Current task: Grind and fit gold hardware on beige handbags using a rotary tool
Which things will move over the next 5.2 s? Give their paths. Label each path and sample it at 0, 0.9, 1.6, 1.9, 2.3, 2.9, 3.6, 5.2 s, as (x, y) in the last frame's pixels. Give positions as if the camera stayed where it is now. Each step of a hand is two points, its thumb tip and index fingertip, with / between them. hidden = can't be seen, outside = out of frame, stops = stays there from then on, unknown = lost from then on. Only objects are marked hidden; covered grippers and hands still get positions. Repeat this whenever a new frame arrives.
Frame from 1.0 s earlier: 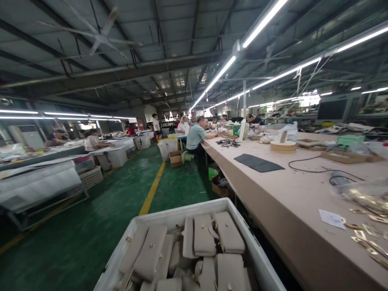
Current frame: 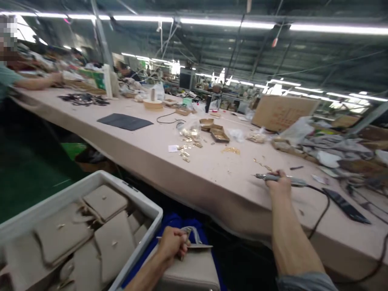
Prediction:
beige handbag: (189, 268) (195, 254) (196, 254) (196, 255) (195, 255) (194, 256) (190, 263) (181, 268)
gray corded rotary tool: (284, 179) (275, 183) (274, 182) (275, 182) (275, 183) (275, 183) (275, 188) (199, 216)
gold clasp plate: (186, 234) (187, 227) (188, 227) (188, 227) (188, 227) (187, 227) (186, 232) (185, 235)
left hand: (192, 234)/(190, 242) (191, 227)/(188, 237) (192, 227)/(188, 238) (192, 227)/(188, 237) (192, 227)/(188, 238) (190, 229)/(189, 237) (191, 229)/(189, 237) (183, 241)/(186, 245)
right hand: (285, 168)/(282, 170) (274, 170)/(273, 176) (273, 170)/(272, 175) (274, 171)/(273, 176) (274, 171)/(273, 177) (274, 172)/(273, 177) (276, 175)/(276, 178) (179, 215)/(185, 215)

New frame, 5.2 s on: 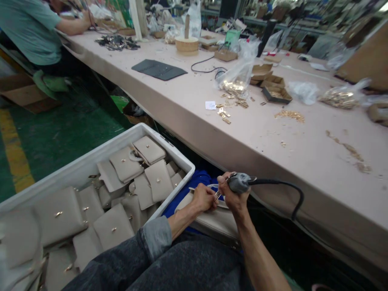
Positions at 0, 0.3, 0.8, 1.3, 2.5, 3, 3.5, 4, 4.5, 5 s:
beige handbag: (212, 218) (216, 221) (220, 217) (221, 215) (222, 216) (224, 216) (223, 216) (223, 216) (218, 222) (217, 219)
gray corded rotary tool: (235, 184) (266, 187) (376, 180) (364, 177) (362, 175) (364, 177) (365, 178) (365, 177) (357, 187) (261, 192)
left hand: (215, 198)/(217, 203) (221, 196)/(219, 203) (222, 194)/(219, 201) (222, 193)/(219, 199) (223, 193)/(220, 199) (226, 194)/(221, 199) (225, 193)/(220, 199) (224, 193)/(220, 200) (224, 196)/(221, 197) (216, 198)/(221, 196)
right hand: (218, 179)/(223, 180) (256, 174)/(253, 178) (386, 168)/(387, 175) (373, 164)/(370, 174) (375, 163)/(369, 172) (379, 164)/(370, 172) (379, 165)/(371, 171) (378, 164)/(370, 170) (355, 170)/(346, 173) (250, 179)/(248, 183)

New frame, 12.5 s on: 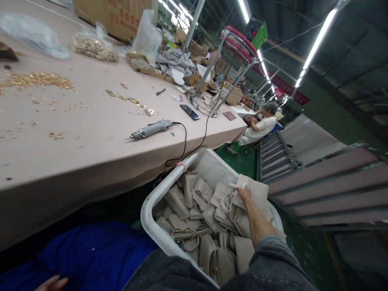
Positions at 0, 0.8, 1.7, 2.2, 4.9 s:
beige handbag: (251, 202) outside outside outside outside
right hand: (240, 187)/(243, 189) (56, 264)/(62, 259) (20, 280)/(15, 279) (34, 273)/(33, 273) (83, 150)/(84, 136)

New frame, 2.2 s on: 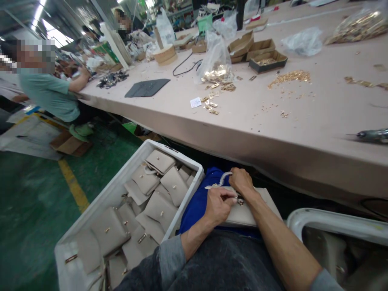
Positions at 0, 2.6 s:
beige handbag: (246, 208) (233, 203)
left hand: (237, 201)/(240, 197) (227, 190)/(223, 188)
right hand: (235, 176)/(232, 175) (350, 122)/(344, 111)

